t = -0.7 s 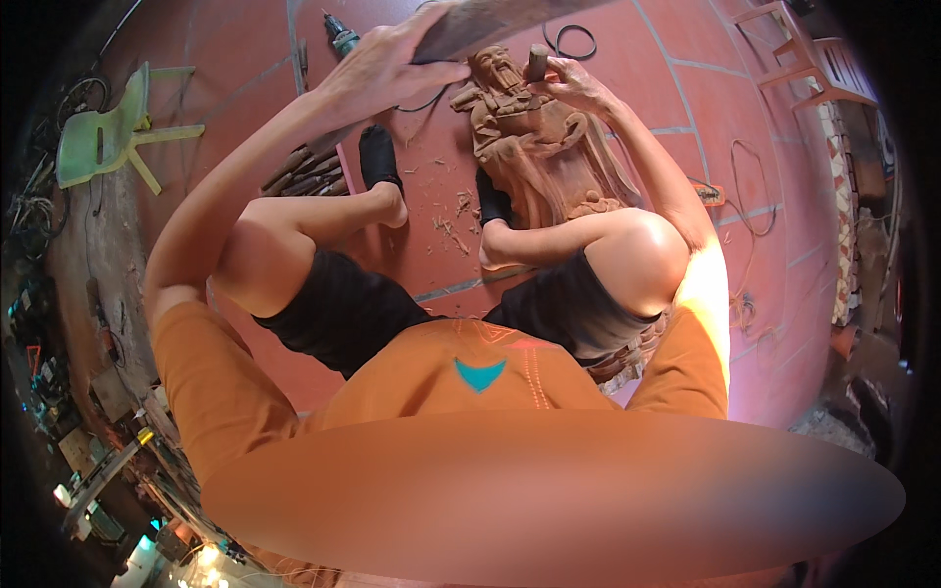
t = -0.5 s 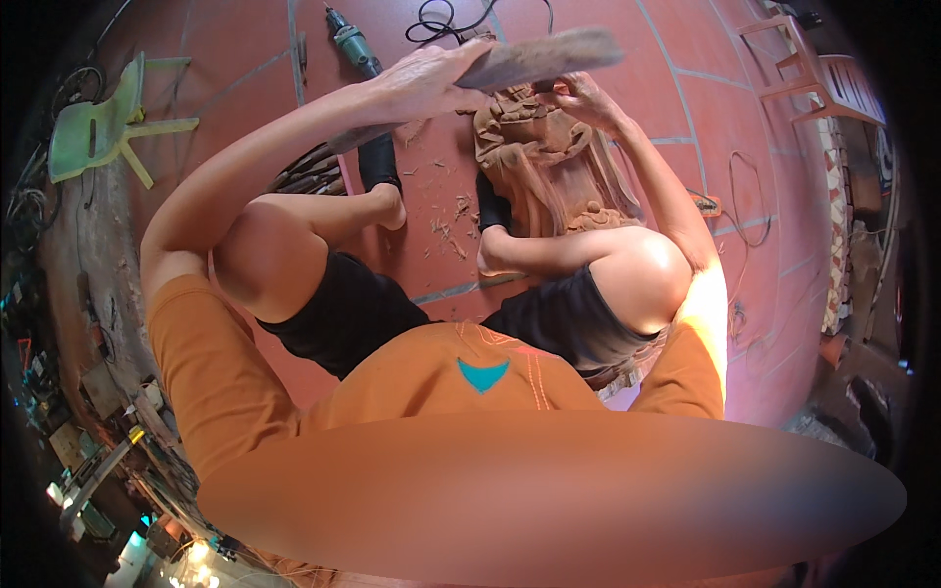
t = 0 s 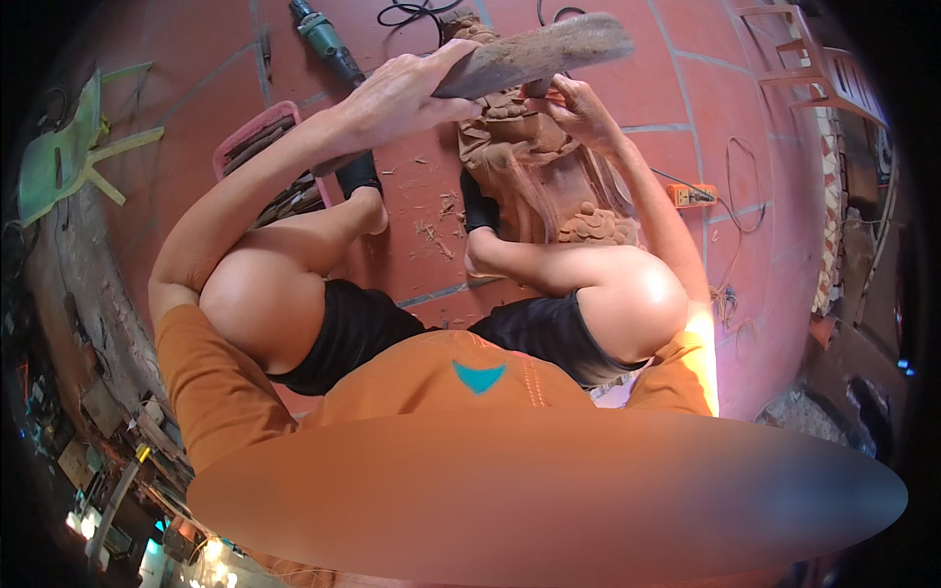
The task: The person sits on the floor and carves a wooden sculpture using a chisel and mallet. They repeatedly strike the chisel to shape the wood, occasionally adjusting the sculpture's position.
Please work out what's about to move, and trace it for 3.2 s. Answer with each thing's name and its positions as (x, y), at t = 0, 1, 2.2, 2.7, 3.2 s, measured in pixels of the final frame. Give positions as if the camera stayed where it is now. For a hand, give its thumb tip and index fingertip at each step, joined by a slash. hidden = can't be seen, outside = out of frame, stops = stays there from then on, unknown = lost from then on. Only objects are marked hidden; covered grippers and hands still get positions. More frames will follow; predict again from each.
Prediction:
flat wooden mallet: (493, 71) (472, 42) (368, 122) (364, 177) (372, 171)
wooden-handled chisel: (535, 88) (581, 83) (620, 82) (621, 80) (596, 81)
left hand: (469, 106)/(477, 47) (489, 80)/(483, 12) (352, 158)/(350, 125) (340, 205)/(347, 172) (348, 200)/(355, 164)
right hand: (528, 104)/(523, 89) (563, 94)/(561, 75) (613, 79)/(612, 70) (608, 78)/(608, 72) (572, 82)/(575, 74)

